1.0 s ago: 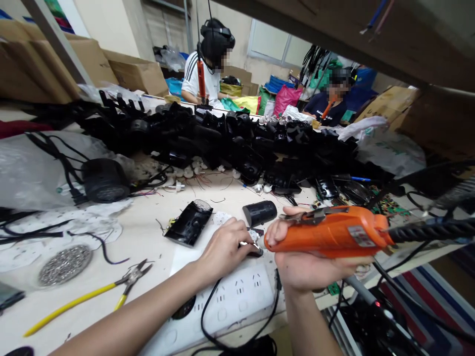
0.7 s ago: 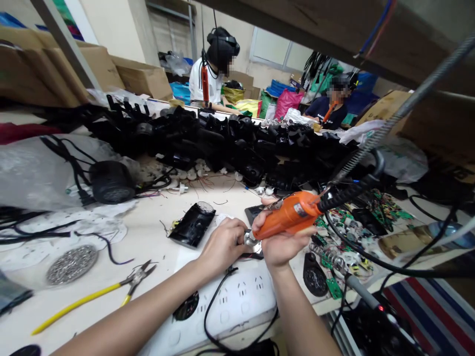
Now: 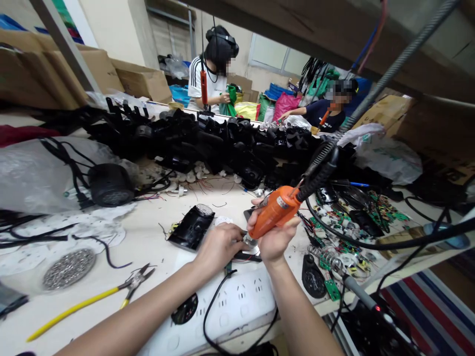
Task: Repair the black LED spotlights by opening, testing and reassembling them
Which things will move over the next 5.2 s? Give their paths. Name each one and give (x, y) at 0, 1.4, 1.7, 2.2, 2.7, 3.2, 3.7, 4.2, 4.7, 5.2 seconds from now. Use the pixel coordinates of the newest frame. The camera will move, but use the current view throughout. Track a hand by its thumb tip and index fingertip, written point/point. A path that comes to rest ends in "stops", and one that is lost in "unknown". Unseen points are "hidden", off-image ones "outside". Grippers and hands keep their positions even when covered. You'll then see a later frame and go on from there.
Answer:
orange electric screwdriver: (275, 212) (312, 208) (312, 208) (312, 208) (312, 208) (312, 208) (312, 208) (312, 208) (321, 204) hidden
black square spotlight housing: (249, 253) (249, 243) (246, 245) (249, 248) (250, 247) (251, 247) (245, 247) (245, 244) (254, 248) (254, 248)
round white LED module: (249, 242) (256, 254) (259, 291) stops
round white LED module: hidden hidden hidden hidden (257, 231) (264, 259) (245, 247) (247, 245) (262, 252) (262, 252)
left hand: (245, 243)/(245, 248) (246, 260)/(244, 266) (242, 263)/(237, 268) (243, 265)/(234, 270) (244, 265)/(239, 269) (244, 265)/(238, 269) (244, 264)/(238, 270) (243, 266)/(244, 268) (247, 269)/(242, 270) (248, 282)/(246, 284)
right hand: (301, 219)/(256, 204) (258, 258)/(253, 252) (253, 249)/(248, 247) (251, 188)/(257, 184) (263, 233)/(264, 221) (265, 248)/(262, 254) (252, 241)/(252, 240) (251, 242)/(248, 245) (297, 203)/(307, 194) (318, 264)/(320, 251)

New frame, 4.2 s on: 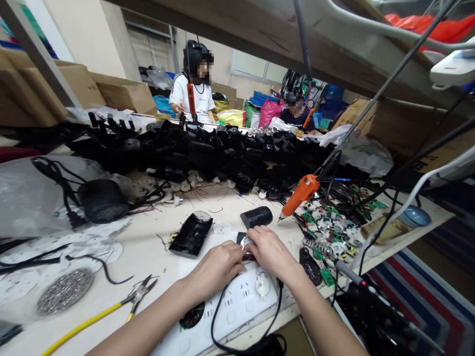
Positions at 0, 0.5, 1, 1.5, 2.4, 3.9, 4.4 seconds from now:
orange electric screwdriver: (301, 196) (306, 197) hidden hidden (293, 198) (327, 231) hidden
black square spotlight housing: (244, 244) (253, 246) (253, 246) (253, 246) (255, 248) (253, 252) (252, 254)
round white LED module: (246, 241) (261, 243) (261, 243) (261, 243) (257, 238) (254, 244) (252, 247)
left hand: (244, 265)/(245, 267) (248, 265)/(243, 268) (251, 276)/(249, 279) (255, 272)/(258, 275) (253, 245)/(249, 252) (252, 249)/(254, 253) (251, 251)/(256, 251)
right hand: (249, 242)/(246, 244) (288, 200)/(296, 192) (307, 244)/(307, 234) (302, 247)/(300, 233) (306, 209)/(270, 194) (339, 229)/(277, 209) (342, 241)/(271, 215)

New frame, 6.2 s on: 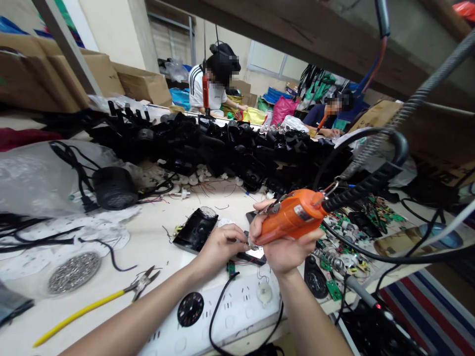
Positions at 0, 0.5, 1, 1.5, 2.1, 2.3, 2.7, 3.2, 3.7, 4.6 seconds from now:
orange electric screwdriver: (289, 218) (269, 210) (263, 210) (260, 209) (261, 210) (261, 209) (313, 230) (308, 229) (306, 230) (326, 235)
round white LED module: (254, 245) (253, 245) (252, 245) (252, 245) (252, 245) (251, 244) (253, 251) (253, 250) (253, 250) (242, 241)
left hand: (249, 247)/(248, 250) (255, 255)/(257, 241) (255, 254)/(257, 239) (255, 254)/(253, 241) (254, 255)/(255, 242) (255, 254)/(255, 241) (255, 259)/(258, 245) (257, 254)/(256, 252) (255, 253)/(252, 252) (242, 243)/(246, 229)
right hand: (323, 233)/(259, 209) (291, 217)/(249, 206) (282, 217)/(244, 211) (281, 217)/(243, 213) (280, 217)/(242, 214) (283, 214)/(244, 210) (346, 238)/(290, 218) (330, 239)/(278, 218) (325, 239)/(275, 222) (351, 252)/(293, 222)

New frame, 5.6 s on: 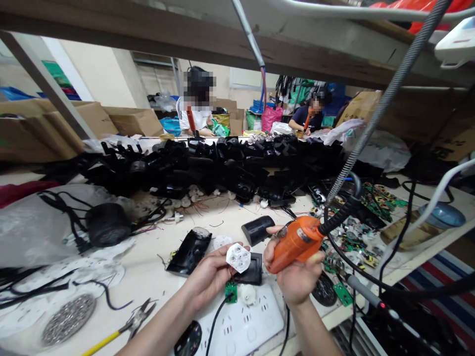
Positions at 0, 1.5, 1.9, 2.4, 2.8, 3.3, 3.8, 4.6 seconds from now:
orange electric screwdriver: (295, 243) (304, 221) stops
grey soldering iron: (369, 297) (369, 297) (369, 297) (396, 310) (363, 322) (317, 340) (289, 341) (287, 338)
round white LED module: (247, 295) (247, 295) (242, 292) (251, 293) (252, 296) (249, 331) (245, 333) (242, 338)
round white LED module: (238, 257) (245, 269) stops
small green circuit board with power cord: (231, 293) (227, 295) (221, 292) (232, 293) (231, 293) stops
left hand: (237, 260)/(242, 245) (234, 276)/(232, 276) (238, 283)/(238, 285) (249, 298)/(245, 284) (254, 299)/(251, 281) (255, 342)/(253, 321) (252, 350)/(250, 330) outside/(247, 336)
right hand: (325, 254)/(271, 232) (246, 279)/(244, 259) (293, 290)/(292, 288) (373, 291)/(364, 282) unknown

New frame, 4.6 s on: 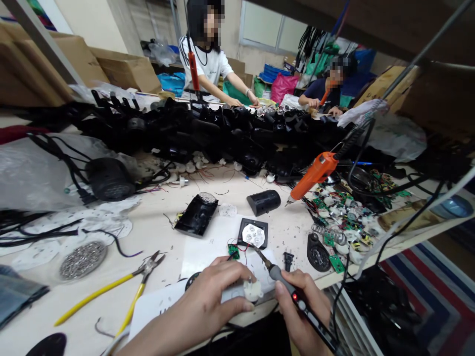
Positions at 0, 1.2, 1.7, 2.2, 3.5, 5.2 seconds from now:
grey soldering iron: (292, 293) (294, 305) (290, 298) (290, 300) (287, 303) (333, 320)
left hand: (252, 304)/(252, 288) (252, 307)/(250, 296) (253, 306)/(253, 293) (251, 301)/(251, 290) (249, 301)/(249, 287) (233, 241)/(238, 240)
right hand: (280, 285)/(280, 278) (282, 294)/(282, 289) (280, 289)/(278, 285) (281, 291)/(279, 287) (277, 293)/(275, 287) (314, 310)/(312, 304)

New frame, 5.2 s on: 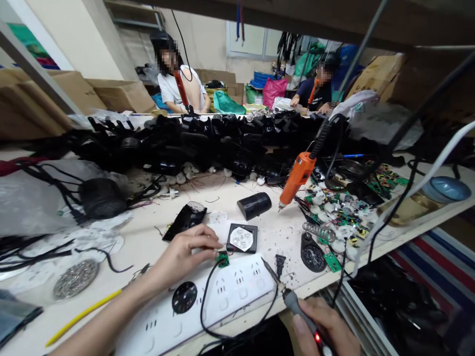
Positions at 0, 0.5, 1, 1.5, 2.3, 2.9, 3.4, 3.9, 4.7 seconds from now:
grey soldering iron: (307, 322) (294, 310) (278, 305) (279, 305) (274, 297) (271, 296) (281, 305) (287, 308) (294, 309)
left hand: (217, 248)/(223, 246) (234, 249)/(235, 251) (229, 250)/(231, 255) (230, 250)/(231, 257) (231, 251)/(233, 257) (232, 251)/(233, 257) (232, 252)/(234, 257) (230, 252)/(233, 249) (232, 245)/(231, 238)
right hand: (298, 314)/(296, 307) (286, 303)/(286, 294) (270, 295)/(270, 289) (269, 293)/(269, 288) (264, 287)/(264, 281) (263, 288)/(261, 282) (271, 294)/(271, 288) (278, 295)/(277, 289) (284, 297)/(283, 290)

